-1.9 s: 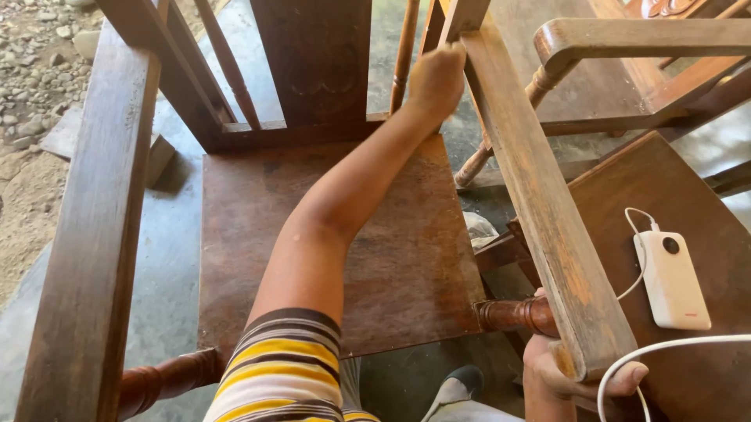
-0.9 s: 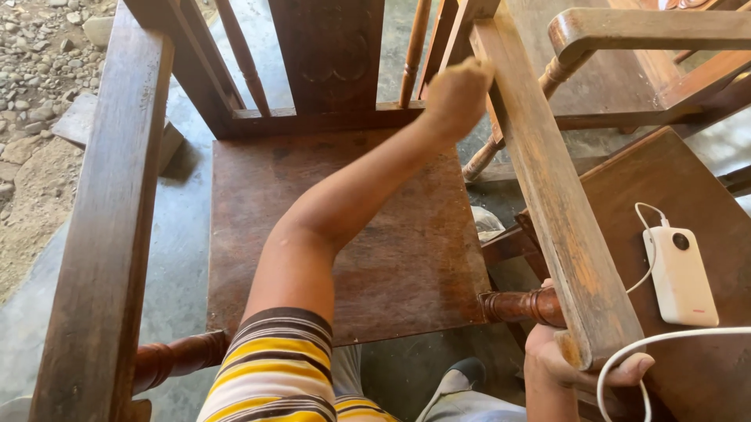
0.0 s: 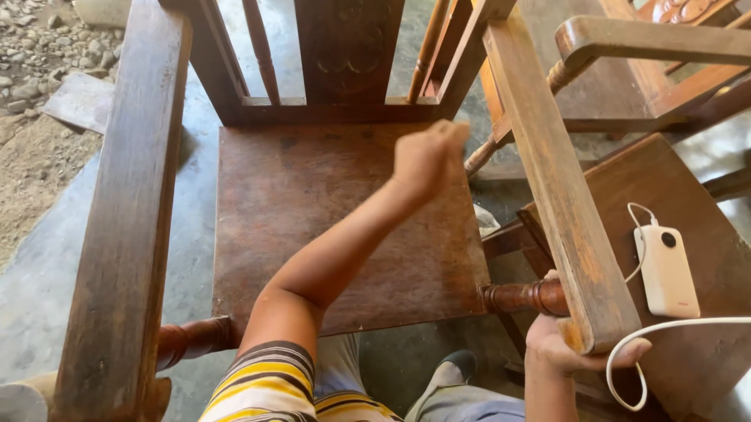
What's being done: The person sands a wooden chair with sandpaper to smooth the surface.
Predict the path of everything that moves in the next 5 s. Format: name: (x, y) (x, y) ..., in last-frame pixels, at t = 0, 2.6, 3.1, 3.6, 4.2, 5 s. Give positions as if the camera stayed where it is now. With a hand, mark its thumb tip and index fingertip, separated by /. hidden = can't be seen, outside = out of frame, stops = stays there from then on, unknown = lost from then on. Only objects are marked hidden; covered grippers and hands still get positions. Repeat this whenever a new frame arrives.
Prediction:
folded piece of sandpaper: hidden (428, 203) (416, 194) (544, 289) (586, 261) (517, 165)
left hand: (449, 142)/(452, 145) (427, 195)/(409, 188) (408, 185)/(396, 192) (546, 291)/(564, 243) (584, 299)/(605, 266) (496, 153)/(507, 139)

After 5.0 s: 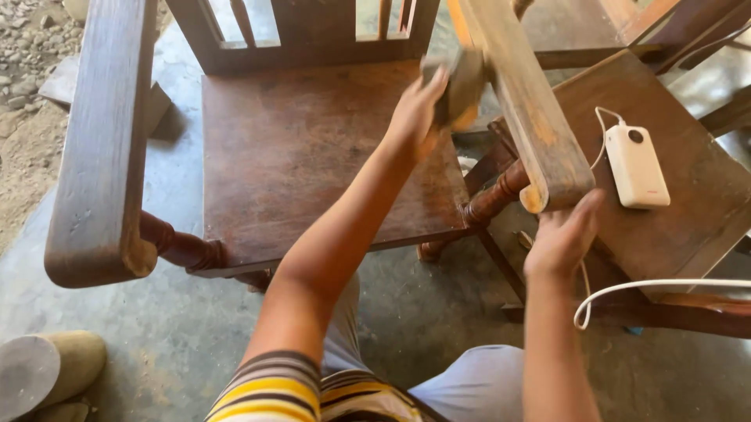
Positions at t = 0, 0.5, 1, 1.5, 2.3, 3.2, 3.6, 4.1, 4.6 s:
folded piece of sandpaper: (460, 87) (450, 228) (445, 221) (437, 247) (510, 128) (521, 173) (525, 193) (524, 189) (502, 152)
left hand: (439, 73)/(452, 69) (442, 214)/(440, 226) (442, 227)/(438, 232) (448, 240)/(448, 231) (503, 148)/(511, 117) (507, 197)/(520, 162) (511, 218)/(525, 180) (510, 205)/(521, 169) (501, 165)/(499, 132)
right hand: (601, 199)/(574, 171) (461, 237)/(470, 224) (441, 234)/(446, 227) (447, 244)/(455, 235) (562, 161)/(557, 130) (560, 153)/(558, 123) (559, 150)/(558, 120) (560, 152)/(557, 120) (554, 155)/(550, 125)

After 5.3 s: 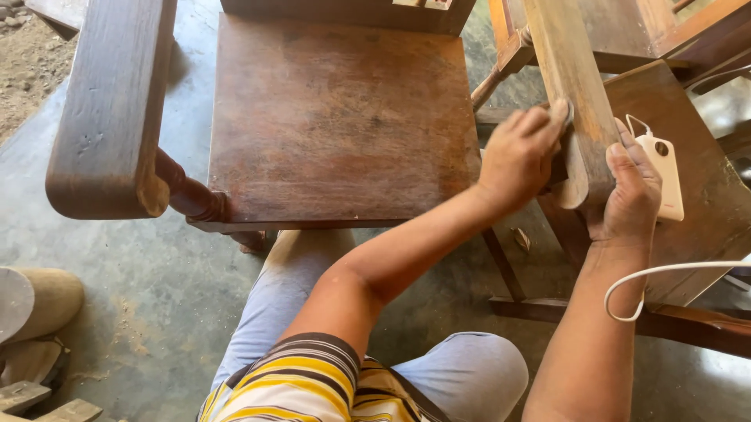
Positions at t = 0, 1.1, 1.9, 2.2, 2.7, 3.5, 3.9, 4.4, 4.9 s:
folded piece of sandpaper: (564, 114) (548, 42) (532, 14) (563, 64) (541, 152) (563, 150) (545, 155) (559, 137) (555, 145)
left hand: (558, 129)/(563, 96) (545, 63)/(548, 36) (531, 10)/(536, 17) (551, 91)/(564, 56) (524, 169)/(544, 140) (527, 184)/(568, 143) (536, 176)/(549, 147) (549, 147)/(566, 138) (560, 139)/(577, 139)
right hand: (615, 153)/(615, 117) (615, 147)/(612, 112) (622, 149)/(621, 116) (623, 147)/(623, 113) (625, 147)/(622, 112) (629, 145)/(629, 109) (626, 144)/(623, 109) (628, 146)/(631, 112) (620, 151)/(632, 114)

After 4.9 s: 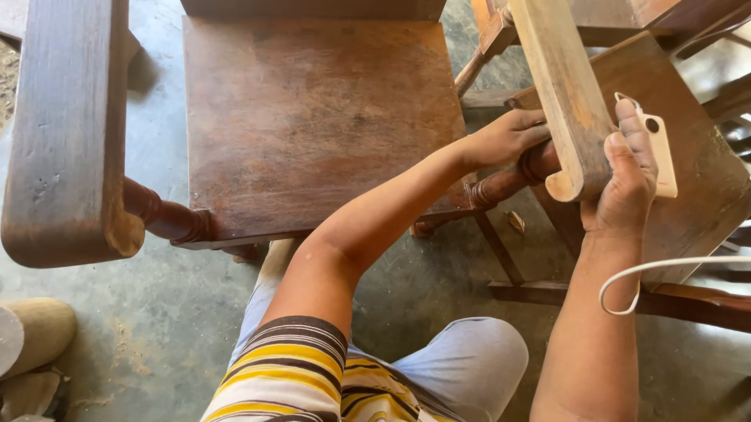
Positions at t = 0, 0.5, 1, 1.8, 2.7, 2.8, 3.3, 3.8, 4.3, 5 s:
folded piece of sandpaper: (546, 137) (542, 146) (513, 159) (503, 147) (499, 147) (497, 149) (516, 154) (493, 175) (515, 162) (541, 143)
left hand: (550, 130)/(566, 127) (532, 168)/(546, 139) (543, 179)/(561, 142) (521, 183)/(540, 161) (523, 188)/(545, 168) (519, 185)/(543, 163) (528, 180)/(554, 144) (485, 180)/(496, 167) (506, 180)/(516, 153) (539, 139)/(558, 137)
right hand: (614, 141)/(622, 101) (624, 135)/(630, 94) (625, 137)/(614, 102) (622, 142)/(609, 109) (618, 142)/(608, 105) (616, 144)/(604, 110) (616, 143)/(607, 107) (619, 142)/(608, 106) (615, 144)/(605, 106) (623, 143)/(615, 108)

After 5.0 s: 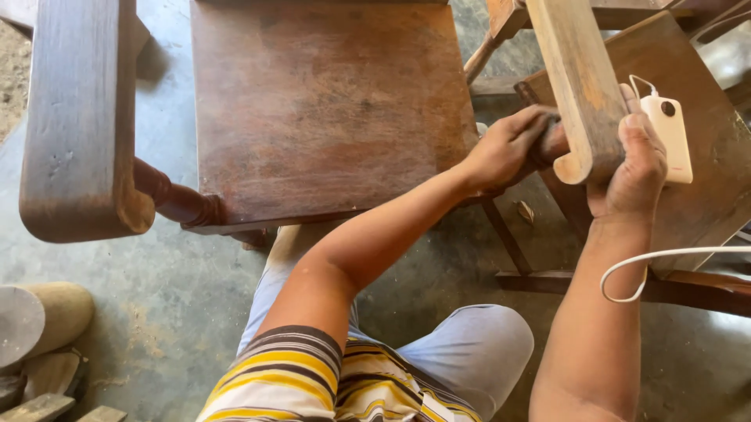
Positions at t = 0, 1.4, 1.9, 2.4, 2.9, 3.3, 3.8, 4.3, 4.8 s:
folded piece of sandpaper: (547, 127) hidden hidden hidden (586, 204) (566, 203) (553, 254) (616, 246) (627, 246)
dark wooden armchair with carved back: (332, 110) (327, 119) (338, 118) (354, 105) (357, 112) stops
right hand: (630, 121)/(622, 86) (538, 157)/(538, 141) (497, 207)/(497, 195) (490, 235)/(503, 210) (575, 270)/(582, 221) (566, 265)/(555, 216) (590, 252)/(568, 231) (666, 268)/(616, 237) (625, 268)/(619, 254)

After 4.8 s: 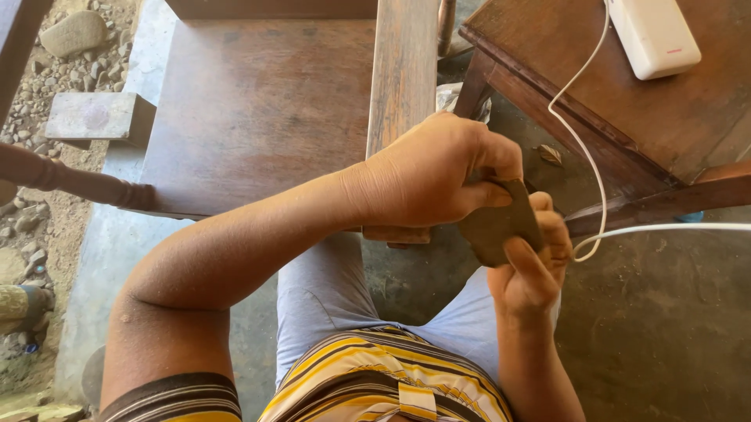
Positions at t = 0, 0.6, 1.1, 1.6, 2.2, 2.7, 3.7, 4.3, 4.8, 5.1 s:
folded piece of sandpaper: (502, 225) (446, 185) (448, 219) (447, 237) (447, 237) (453, 128) outside outside outside outside
dark wooden armchair with carved back: (282, 120) (282, 120) (282, 120) (282, 120) (299, 123) (301, 119) (290, 117) (282, 104) stops
left hand: (492, 202)/(497, 197) (435, 118)/(443, 73) (439, 120)/(439, 61) (436, 121)/(440, 58) (421, 124)/(420, 46) (423, 112)/(404, 44) (406, 97)/(379, 55) (417, 150)/(380, 122) (359, 206)/(355, 182) (356, 233)/(351, 207)
right hand: (517, 248)/(514, 230) (437, 245)/(439, 199) (450, 256)/(437, 231) (445, 268)/(439, 254) (449, 264)/(438, 254) (466, 163)/(445, 147) (438, 7)/outside outside outside outside

